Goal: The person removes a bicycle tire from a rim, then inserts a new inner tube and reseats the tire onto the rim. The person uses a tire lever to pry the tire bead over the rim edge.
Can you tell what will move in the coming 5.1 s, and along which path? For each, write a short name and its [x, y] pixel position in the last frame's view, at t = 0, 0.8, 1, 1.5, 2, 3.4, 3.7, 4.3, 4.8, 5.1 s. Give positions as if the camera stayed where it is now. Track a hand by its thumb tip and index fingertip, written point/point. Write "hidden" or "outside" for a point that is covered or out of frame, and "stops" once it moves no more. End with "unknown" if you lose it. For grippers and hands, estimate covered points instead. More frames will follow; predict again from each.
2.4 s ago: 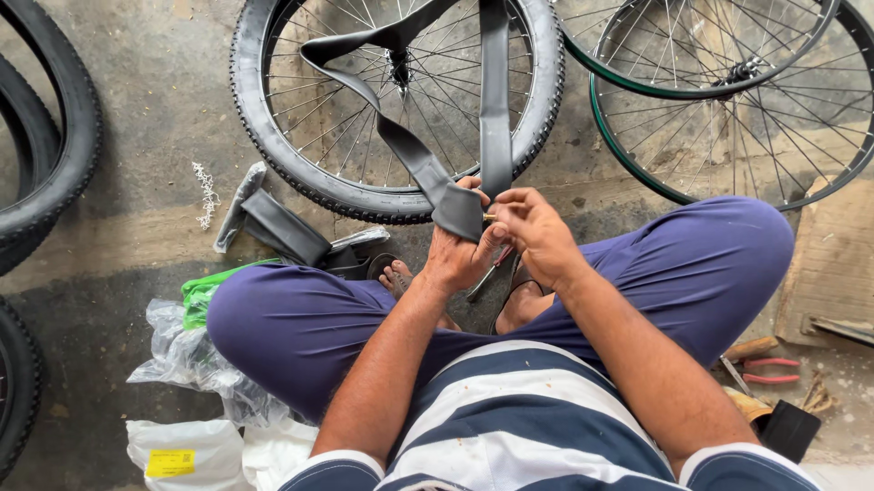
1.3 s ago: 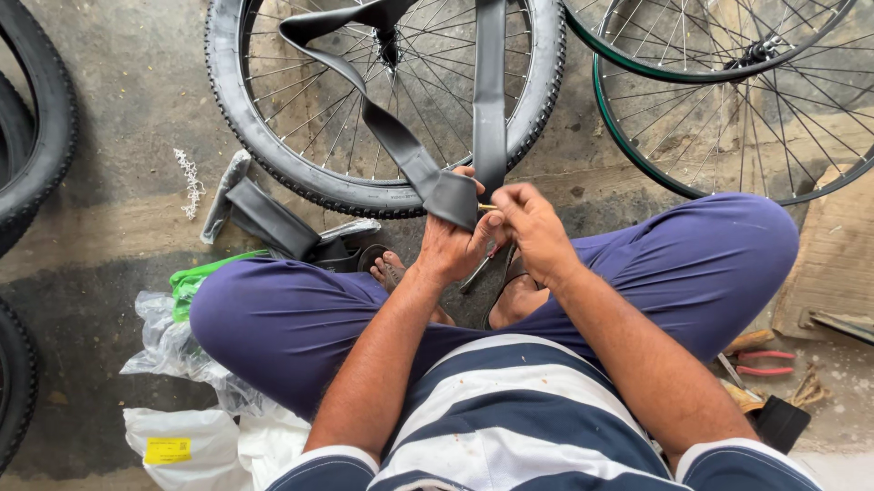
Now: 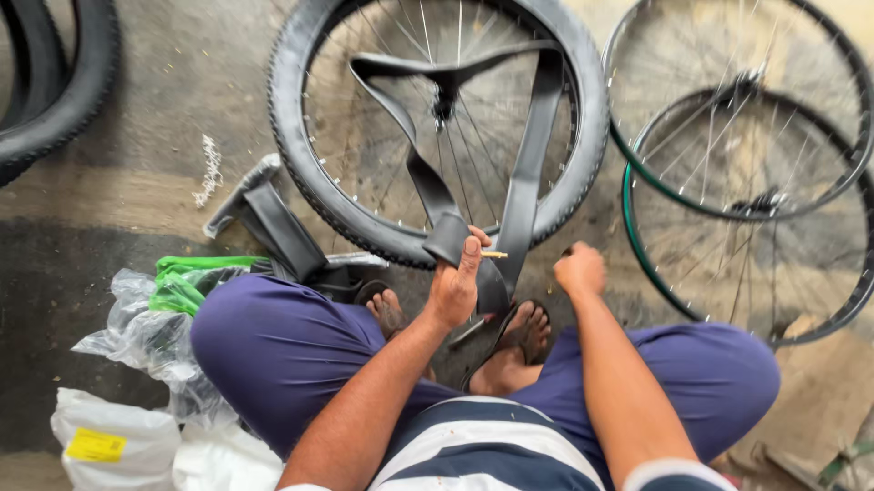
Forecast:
black rubber inner tube: [448, 232] [410, 122] [442, 223] [452, 192] [442, 235] [413, 177] [416, 197] [419, 212] stops
bicycle wheel with black knobby tire: [441, 106] [441, 106] [445, 122] [450, 158] [446, 151] [446, 159] [449, 172] [453, 191] [450, 201] [450, 205]
left hand: [470, 240]/[485, 240] [322, 119]/[329, 136] [361, 199]/[356, 197] [379, 190]/[373, 176] [374, 195]/[366, 184] [476, 276]/[476, 274] [472, 301]/[475, 297] [486, 278]/[482, 281] [486, 289]/[484, 294] [488, 288]/[484, 292]

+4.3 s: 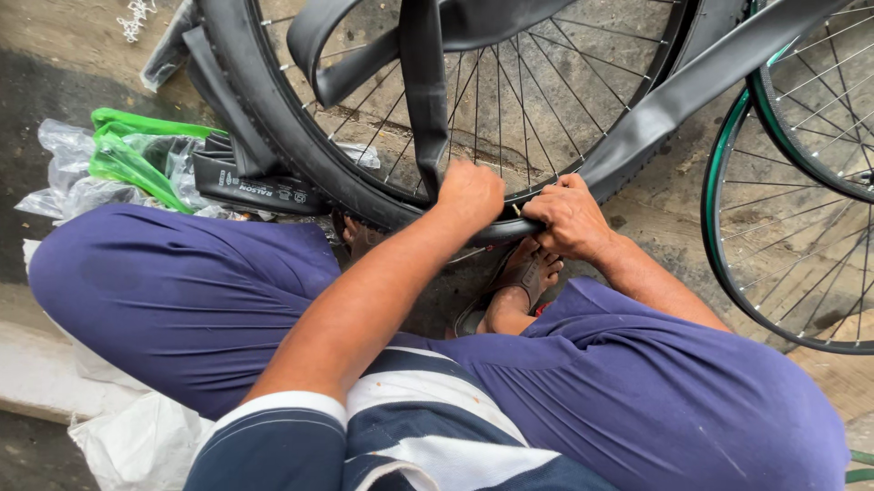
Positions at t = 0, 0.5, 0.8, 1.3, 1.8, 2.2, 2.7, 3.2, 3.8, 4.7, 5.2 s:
black rubber inner tube: [425, 89] [422, 96] [421, 95] [393, 65] [373, 45] [388, 30] [400, 39] [407, 43] [409, 42] [405, 43] [388, 73]
bicycle wheel with black knobby tire: [478, 61] [473, 76] [471, 81] [449, 70] [450, 56] [461, 42] [460, 45] [463, 47] [463, 48] [457, 48] [448, 80]
small brass valve nut: hidden hidden hidden hidden [581, 229] [723, 167] [465, 142] [468, 155] hidden hidden hidden
left hand: [496, 194]/[491, 194] [494, 205]/[490, 209] [496, 205]/[490, 207] [489, 225]/[467, 193] [459, 214]/[438, 181] [458, 194]/[443, 173] [459, 190]/[446, 173] [460, 183]/[450, 169] [460, 182]/[449, 168] [460, 185]/[449, 169] [455, 203]/[444, 169]
right hand: [540, 231]/[534, 222] [531, 240]/[526, 224] [528, 225]/[527, 216] [552, 215]/[575, 186] [585, 231]/[586, 227] [710, 169]/[717, 160] [475, 145]/[466, 139] [470, 156]/[484, 141] [466, 153]/[483, 144] [473, 122]/[482, 122] [479, 122]/[485, 121]

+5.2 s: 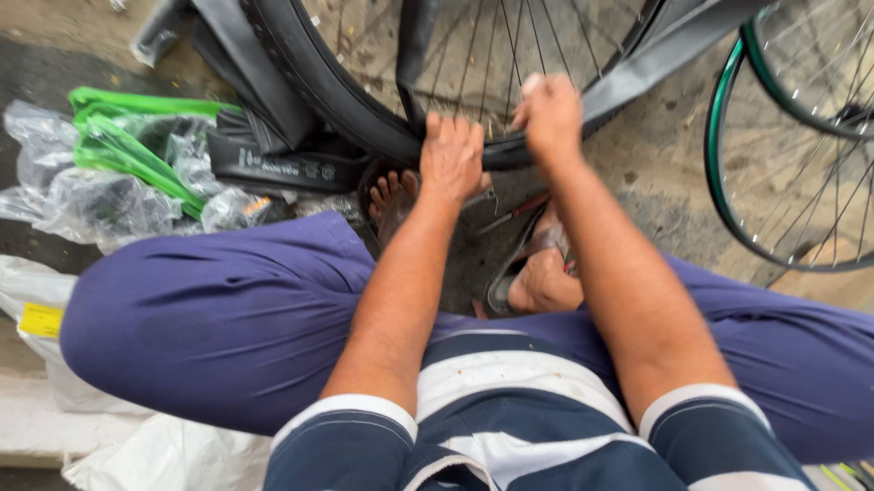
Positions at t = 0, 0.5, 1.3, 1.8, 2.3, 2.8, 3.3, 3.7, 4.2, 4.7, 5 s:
black rubber inner tube: [412, 41] [610, 102] outside outside outside [641, 87] outside outside outside [656, 74] [624, 98]
bicycle wheel with black knobby tire: [471, 48] [453, 71] outside outside outside [507, 94] [508, 19] [508, 22] [506, 19] [507, 43] [509, 94]
left hand: [482, 172]/[471, 138] [438, 171]/[430, 125] [436, 130]/[434, 125] [439, 136]/[435, 125] [442, 137]/[438, 129] stops
right hand: [518, 84]/[520, 84] [598, 164]/[619, 165] [464, 108]/[452, 101] [454, 123]/[453, 120] [459, 119]/[462, 116] [456, 128]/[467, 122] [442, 123]/[450, 120] [452, 125]/[458, 124] [448, 122]/[458, 117] [458, 128]/[466, 125] [470, 160]/[470, 149]

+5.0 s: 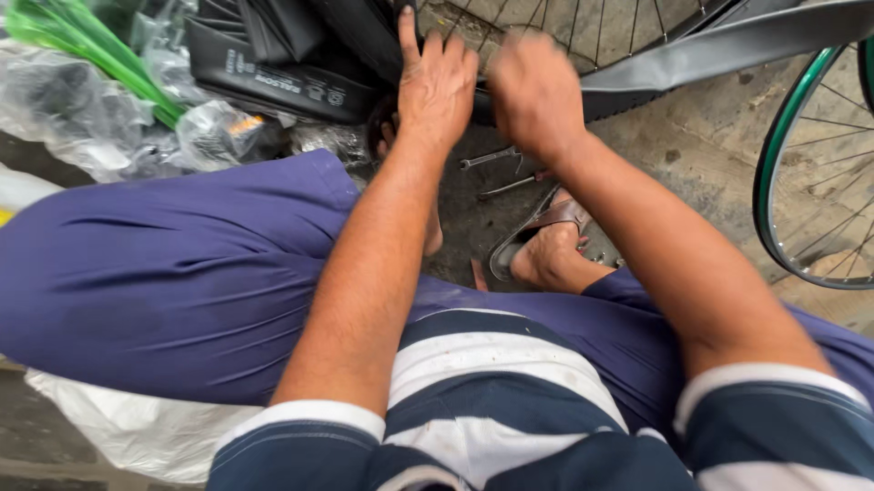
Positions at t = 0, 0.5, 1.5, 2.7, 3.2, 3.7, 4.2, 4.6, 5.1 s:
black rubber inner tube: [696, 57] [698, 54] outside outside outside outside outside outside outside
bicycle wheel with black knobby tire: [560, 27] outside outside outside outside outside outside outside outside
left hand: [465, 67]/[463, 60] [473, 95]/[484, 67] [475, 91]/[480, 90] [476, 95]/[480, 94] [425, 64]/[438, 31] [447, 59]/[444, 58] [449, 59]/[442, 62] [427, 45]/[417, 49] [474, 143]/[485, 102]
right hand: [498, 102]/[502, 90] [480, 242]/[489, 234] [500, 46]/[489, 38] [478, 45]/[488, 42] [573, 106]/[558, 67] [497, 79]/[483, 74] outside outside [603, 125]/[607, 59]

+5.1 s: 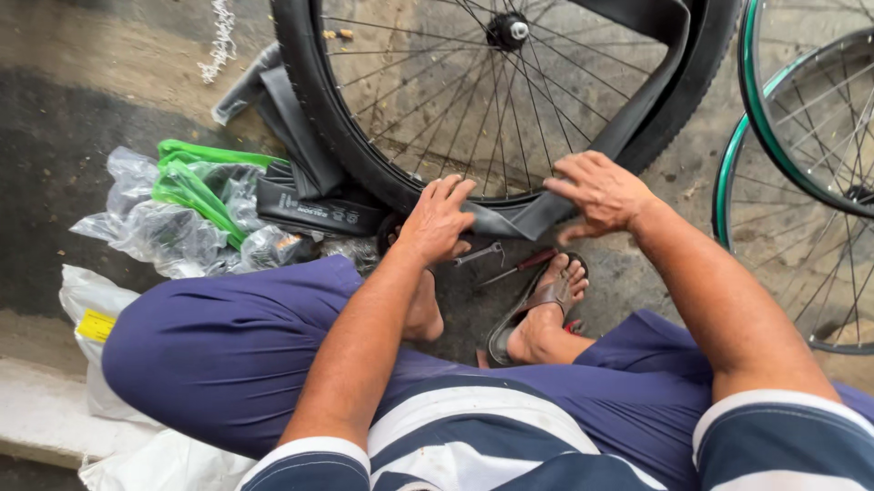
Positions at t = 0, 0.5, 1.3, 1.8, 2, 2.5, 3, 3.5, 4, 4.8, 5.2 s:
black rubber inner tube: [621, 130] [617, 163] [676, 73] outside [463, 32] [423, 60] [422, 110] [425, 103] [397, 145] [364, 115] [449, 98]
bicycle wheel with black knobby tire: [508, 38] [507, 36] [513, 31] [519, 31] [514, 30] [510, 35] [518, 15] [516, 16] [517, 21] [510, 45] [513, 36]
left hand: [463, 249]/[467, 218] [454, 213]/[459, 205] [407, 182]/[404, 181] [526, 226]/[521, 200] [459, 92]/[442, 80] [406, 69]/[398, 54] [388, 78]/[388, 43] [354, 22]/outside [475, 254]/[483, 187] [465, 240]/[471, 222] [439, 107]/[460, 86]
right hand: [566, 226]/[555, 179] [573, 167]/[597, 148] [537, 236]/[530, 212] [591, 187]/[595, 185] [574, 172]/[571, 152] [562, 185]/[562, 171] [577, 172]/[577, 156] [556, 187]/[555, 172] [540, 192]/[550, 186] [520, 262]/[514, 230] [594, 199]/[595, 192]

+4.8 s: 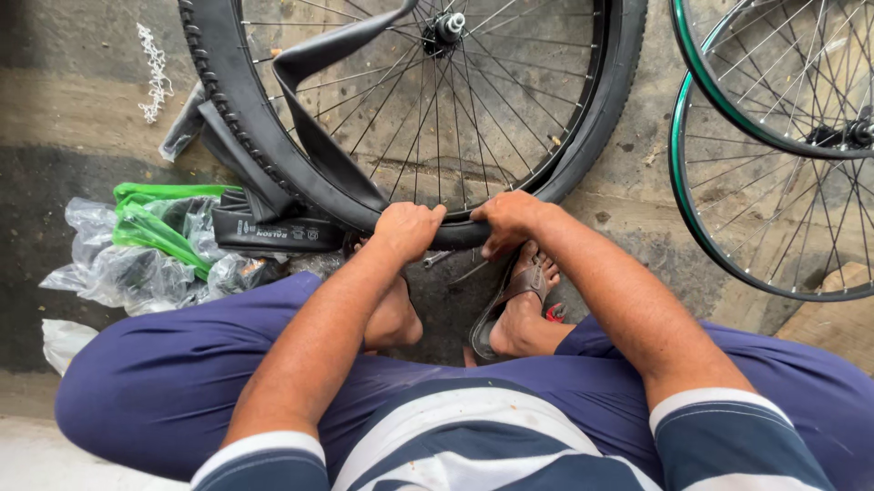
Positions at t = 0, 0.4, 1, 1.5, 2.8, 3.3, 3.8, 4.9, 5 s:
black rubber inner tube: [307, 130] [379, 100] [427, 79] [369, 132] [303, 151] [283, 121] [316, 135] [301, 126] [298, 120]
bicycle wheel with black knobby tire: [441, 37] [444, 28] [426, 16] [435, 11] [440, 17] [444, 34] [446, 37] stops
left hand: [430, 238]/[434, 219] [370, 111]/[386, 87] [367, 50]/[381, 31] [332, 132]/[329, 124] [465, 243]/[457, 188] [433, 236]/[437, 217] [440, 231]/[436, 213] [401, 230]/[400, 213] [382, 240]/[386, 194]
right hand: [489, 252]/[480, 221] [553, 178]/[553, 171] [547, 139]/[557, 91] [562, 132]/[548, 123] [526, 169]/[519, 164] [516, 230]/[507, 202] [570, 160]/[574, 162] [449, 249]/[440, 219] [474, 240]/[469, 225]

